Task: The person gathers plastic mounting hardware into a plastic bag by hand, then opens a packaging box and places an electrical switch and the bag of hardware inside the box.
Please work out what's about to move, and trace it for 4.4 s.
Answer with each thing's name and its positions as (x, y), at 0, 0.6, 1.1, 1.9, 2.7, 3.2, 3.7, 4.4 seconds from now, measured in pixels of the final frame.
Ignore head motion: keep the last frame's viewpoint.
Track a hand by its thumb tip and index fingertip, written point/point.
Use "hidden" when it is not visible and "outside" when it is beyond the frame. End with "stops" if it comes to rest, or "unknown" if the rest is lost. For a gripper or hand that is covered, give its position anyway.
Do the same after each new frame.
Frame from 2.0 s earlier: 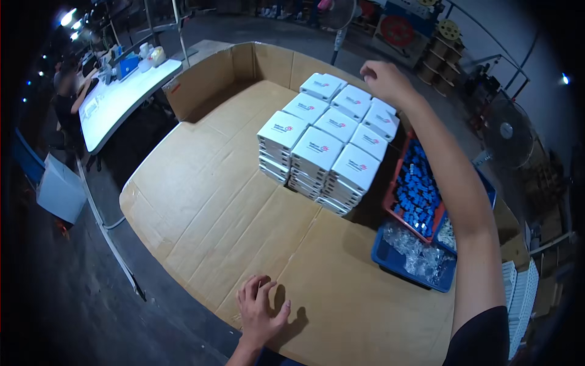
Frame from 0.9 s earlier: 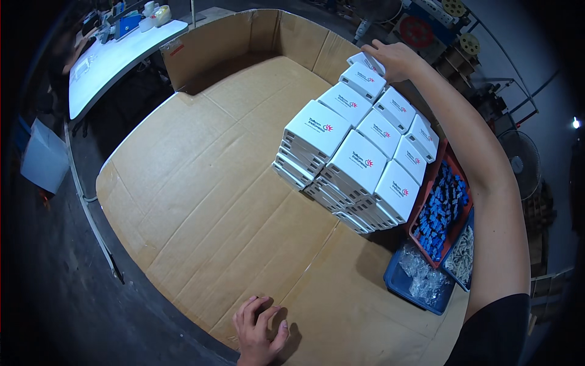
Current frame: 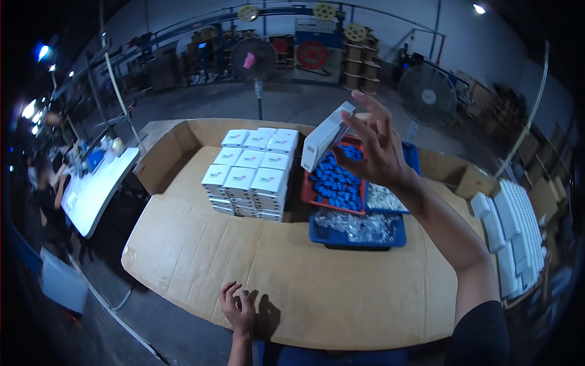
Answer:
white plastic switch box base: (324, 137) (342, 299) (355, 302) (350, 311) (350, 310) (349, 311) (348, 312) (339, 304)
white switch box cover with red logo: (330, 138) (346, 300) (359, 302) (356, 312) (355, 310) (354, 310) (353, 311) (344, 304)
left hand: (241, 293)/(240, 286) (337, 297)/(343, 292) (363, 325)/(352, 292) (354, 305)/(360, 310) (355, 304)/(361, 306) (354, 304)/(361, 306) (351, 306)/(358, 306) (350, 306)/(337, 284)
right hand: (338, 144)/(341, 112) (358, 306)/(353, 294) (368, 315)/(367, 291) (356, 327)/(365, 297) (365, 323)/(363, 296) (365, 323)/(361, 298) (366, 322)/(359, 298) (349, 320)/(349, 297)

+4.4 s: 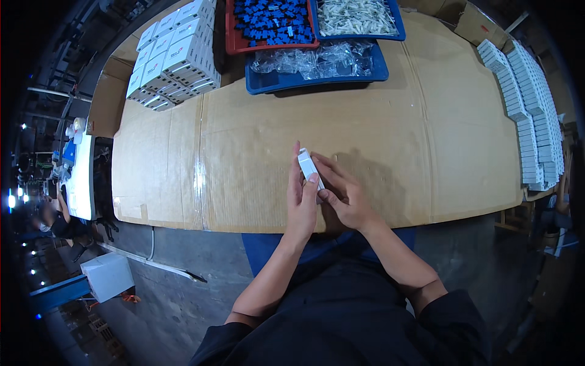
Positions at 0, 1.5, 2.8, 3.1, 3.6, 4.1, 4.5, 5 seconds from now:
white plastic switch box base: (309, 170) (313, 182) (311, 197) (310, 193) (311, 188) (312, 190) (318, 179) (298, 177)
white switch box cover with red logo: (314, 169) (320, 181) (318, 196) (317, 191) (321, 187) (321, 190) (326, 176) (306, 175)
left hand: (314, 173)/(295, 144) (332, 199)/(305, 153) (309, 224)/(305, 167) (310, 220)/(304, 165) (295, 172)/(323, 162) (300, 183)/(324, 174) (337, 196)/(308, 161) (290, 172)/(296, 154)
right hand: (319, 193)/(314, 160) (319, 180)/(313, 163) (325, 190)/(308, 197) (324, 187)/(310, 176) (313, 222)/(322, 169) (312, 221)/(318, 170) (358, 185)/(323, 157) (320, 198)/(313, 169)

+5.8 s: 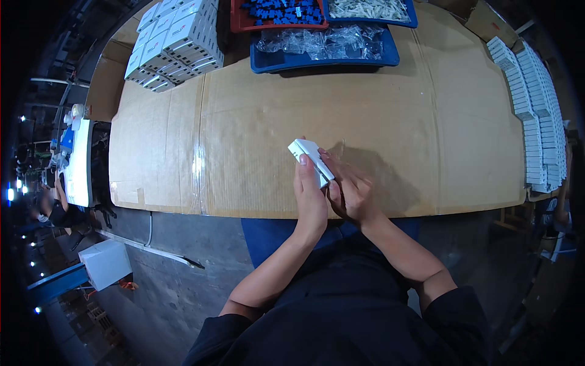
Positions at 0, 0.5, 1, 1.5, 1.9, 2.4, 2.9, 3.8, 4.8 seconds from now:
white plastic switch box base: (308, 164) (311, 161) (320, 162) (318, 167) (309, 165) (312, 163) (312, 169) (330, 178) (326, 184)
white switch box cover with red logo: (314, 161) (318, 162) (328, 162) (325, 166) (315, 165) (318, 162) (320, 166) (337, 177) (338, 180)
left hand: (300, 156)/(309, 141) (307, 166)/(299, 129) (298, 149)/(321, 144) (308, 156)/(327, 151) (310, 164)/(300, 133) (309, 167)/(301, 134) (310, 175)/(303, 140) (331, 212)/(312, 140) (318, 208)/(322, 149)
right hand: (332, 178)/(326, 155) (326, 177)/(330, 141) (326, 187)/(337, 139) (327, 188)/(326, 151) (322, 180)/(319, 153) (328, 186)/(324, 156) (330, 188)/(324, 161) (333, 173)/(340, 150) (342, 182)/(332, 156)

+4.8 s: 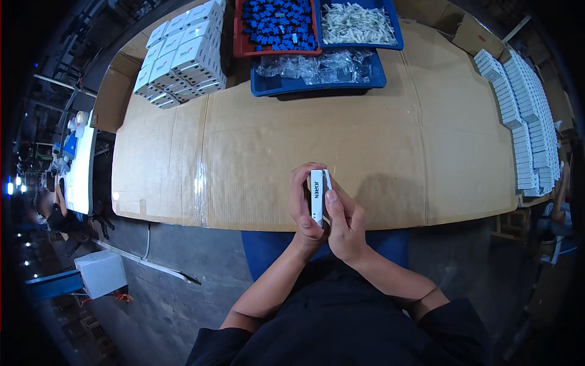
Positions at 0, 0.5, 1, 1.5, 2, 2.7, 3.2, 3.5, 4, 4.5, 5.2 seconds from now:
white plastic switch box base: (316, 197) (313, 172) (327, 177) (334, 171) (305, 173) (302, 178) (295, 175) (321, 172) (300, 170) stops
white switch box cover with red logo: (327, 193) (320, 172) (336, 175) (341, 168) (312, 171) (309, 174) (302, 170) (326, 170) (307, 170) stops
left hand: (309, 217)/(313, 166) (297, 168)/(317, 152) (315, 165)/(346, 167) (339, 183)/(333, 159) (291, 166)/(306, 152) (293, 171)/(314, 172) (292, 170)/(287, 148) (334, 199)/(302, 146) (287, 175)/(297, 147) stops
right hand: (331, 194)/(322, 172) (321, 206)/(330, 157) (329, 208)/(335, 157) (358, 188)/(337, 154) (326, 193)/(320, 164) (323, 190)/(322, 170) (324, 190)/(315, 168) (333, 176)/(319, 164) (308, 200)/(318, 165) (315, 192)/(319, 161) (311, 191)/(314, 163)

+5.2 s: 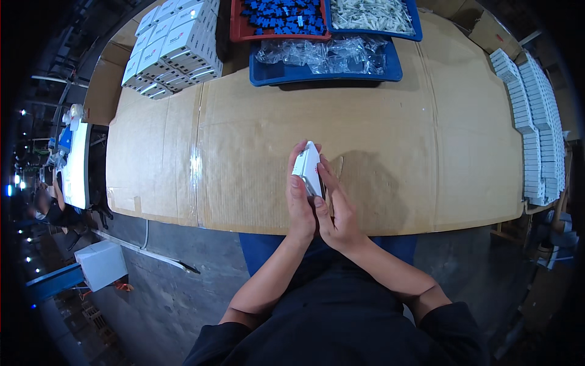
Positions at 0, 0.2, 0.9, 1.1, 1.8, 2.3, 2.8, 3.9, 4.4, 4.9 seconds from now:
white plastic switch box base: (303, 170) (303, 178) (323, 193) (319, 191) (315, 192) (308, 176) (342, 191) (315, 174) (310, 178) (331, 178)
white switch box cover with red logo: (312, 169) (311, 176) (330, 193) (325, 189) (325, 191) (318, 173) (352, 191) (324, 171) (318, 175) (337, 176)
left hand: (290, 178)/(304, 144) (295, 187)/(299, 149) (327, 217)/(314, 158) (330, 213)/(308, 159) (314, 206)/(310, 169) (305, 180)/(308, 151) (331, 181)/(360, 181) (315, 172)/(323, 163) (311, 175)/(314, 159) (343, 207)/(296, 148)
right hand: (316, 197)/(320, 165) (323, 200)/(319, 167) (338, 169)/(324, 173) (328, 183)/(320, 170) (326, 192)/(316, 181) (326, 202)/(332, 164) (339, 226)/(351, 168) (336, 192)/(335, 169) (335, 195)/(331, 173) (338, 187)/(335, 166)

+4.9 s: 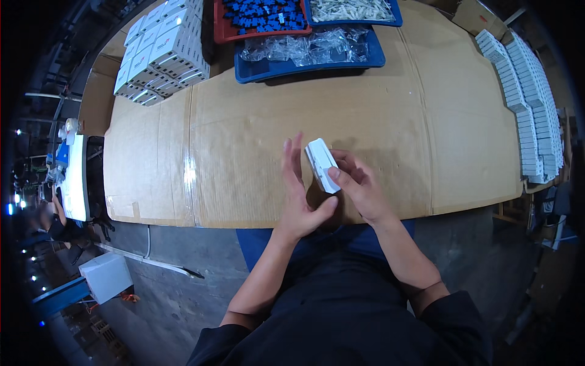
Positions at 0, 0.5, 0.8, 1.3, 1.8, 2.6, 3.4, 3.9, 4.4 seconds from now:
white plastic switch box base: (321, 167) (295, 168) (292, 170) (289, 174) (286, 175) (305, 185) (287, 173) (313, 196) (315, 165)
white switch box cover with red logo: (326, 164) (301, 168) (299, 169) (296, 174) (294, 172) (312, 183) (297, 171) (320, 193) (360, 135)
left hand: (334, 194)/(283, 139) (281, 172)/(288, 140) (276, 181)/(287, 141) (274, 184)/(284, 146) (275, 179)/(272, 143) (317, 210)/(297, 156) (288, 189)/(278, 146) (283, 169)/(326, 161) (275, 154)/(304, 138)
right hand: (328, 174)/(324, 155) (304, 198)/(308, 163) (304, 196)/(306, 165) (305, 198)/(305, 170) (307, 189)/(303, 163) (310, 183)/(307, 164) (311, 200)/(308, 158) (314, 223)/(304, 165) (365, 158)/(355, 112)

